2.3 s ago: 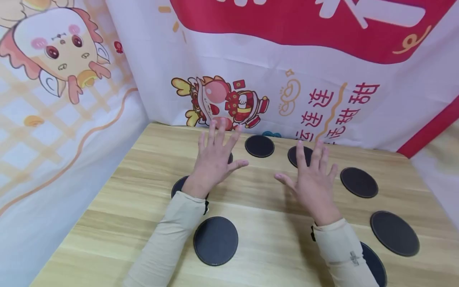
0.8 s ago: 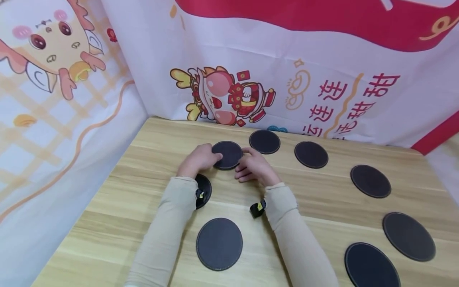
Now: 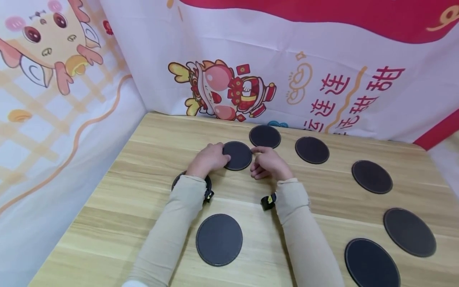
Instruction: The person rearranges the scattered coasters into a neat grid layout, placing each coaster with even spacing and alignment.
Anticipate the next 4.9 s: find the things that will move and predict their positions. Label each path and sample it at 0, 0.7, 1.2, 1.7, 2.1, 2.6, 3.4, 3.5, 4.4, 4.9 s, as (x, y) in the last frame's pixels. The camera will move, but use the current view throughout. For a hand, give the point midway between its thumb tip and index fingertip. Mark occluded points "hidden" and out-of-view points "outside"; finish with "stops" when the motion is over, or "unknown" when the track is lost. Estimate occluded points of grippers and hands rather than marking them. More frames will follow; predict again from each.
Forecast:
round black coaster: (265, 137) (265, 137) (270, 143) (274, 144) (275, 145) (272, 151) (271, 159) stops
left hand: (223, 150) (250, 136) (259, 137) (258, 136) (258, 142) (256, 146) (242, 152) (242, 152) (248, 157) (250, 157)
right hand: (250, 155) (271, 147) (281, 147) (286, 144) (286, 144) (285, 150) (281, 155) (281, 156) (285, 157) (308, 159)

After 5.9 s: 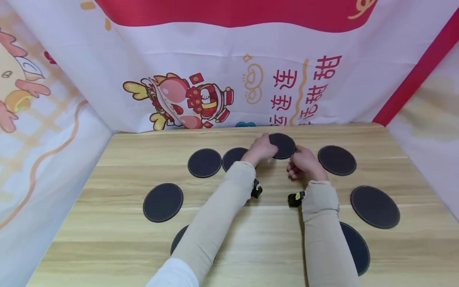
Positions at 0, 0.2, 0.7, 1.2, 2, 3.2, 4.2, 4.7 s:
round black coaster: (280, 146) (279, 146) (283, 141) (280, 146) (274, 155) (273, 161) stops
left hand: (267, 140) (267, 140) (266, 135) (260, 141) (255, 154) (254, 167) (276, 161) (321, 158)
right hand: (289, 152) (288, 152) (294, 145) (289, 142) (283, 149) (284, 158) (354, 153) (350, 157)

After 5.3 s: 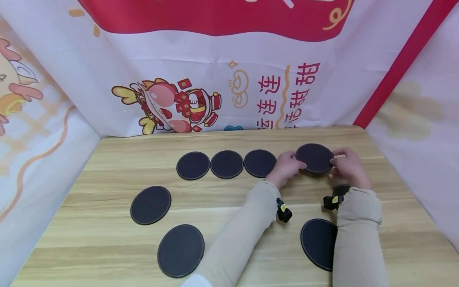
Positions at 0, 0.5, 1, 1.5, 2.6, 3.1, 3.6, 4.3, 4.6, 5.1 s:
round black coaster: (315, 158) (296, 151) (294, 151) (296, 160) (294, 161) stops
round black coaster: (151, 205) (151, 205) (151, 205) (151, 205) (151, 205) (151, 205) (151, 205) (150, 204) (152, 203) (167, 198)
left hand: (298, 159) (276, 149) (272, 150) (273, 163) (274, 164) (270, 153) (207, 164) (130, 204) (136, 201) (147, 203)
right hand: (326, 158) (307, 146) (304, 147) (305, 156) (308, 156) (282, 147) (240, 164) (175, 207) (164, 206) (178, 193)

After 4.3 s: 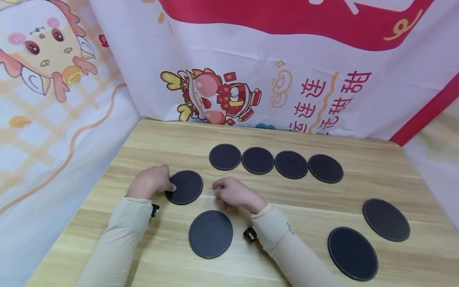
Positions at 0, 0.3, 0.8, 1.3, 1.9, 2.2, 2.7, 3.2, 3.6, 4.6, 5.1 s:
round black coaster: (184, 187) (187, 187) (202, 184) (213, 187) (215, 190) (215, 191) (217, 192) (217, 195) stops
left hand: (168, 185) (174, 182) (185, 186) (192, 191) (196, 194) (196, 195) (198, 197) (198, 198) (197, 200) (194, 231) (200, 231)
right hand: (211, 193) (200, 191) (214, 181) (222, 182) (224, 186) (225, 186) (230, 185) (233, 186) (232, 186) (227, 240) (231, 236)

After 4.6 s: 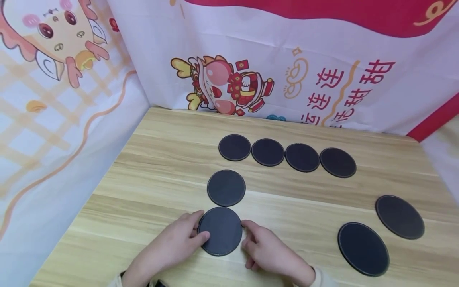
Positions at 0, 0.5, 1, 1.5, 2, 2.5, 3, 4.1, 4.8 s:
round black coaster: (220, 231) (228, 229) (243, 212) (260, 170) (264, 174) (269, 187) (268, 191) stops
left hand: (203, 222) (209, 221) (221, 204) (238, 163) (244, 168) (239, 178) (237, 183) (244, 183) (243, 184)
right hand: (236, 232) (240, 228) (258, 207) (275, 167) (275, 170) (278, 178) (279, 183) (279, 187) (277, 187)

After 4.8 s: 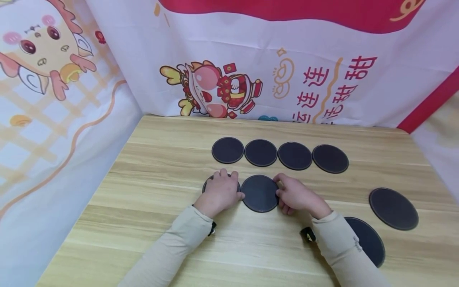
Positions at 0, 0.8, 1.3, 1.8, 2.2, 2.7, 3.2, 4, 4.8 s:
round black coaster: (361, 243) (361, 243) (361, 243) (361, 245) (357, 242) (343, 224) (332, 210) (327, 193) (308, 184)
left hand: (237, 185) (235, 184) (268, 194) (336, 227) (340, 226) (326, 211) (313, 200) (304, 187) (287, 178)
right hand: (271, 186) (272, 185) (325, 205) (378, 247) (369, 241) (357, 223) (346, 207) (342, 190) (321, 182)

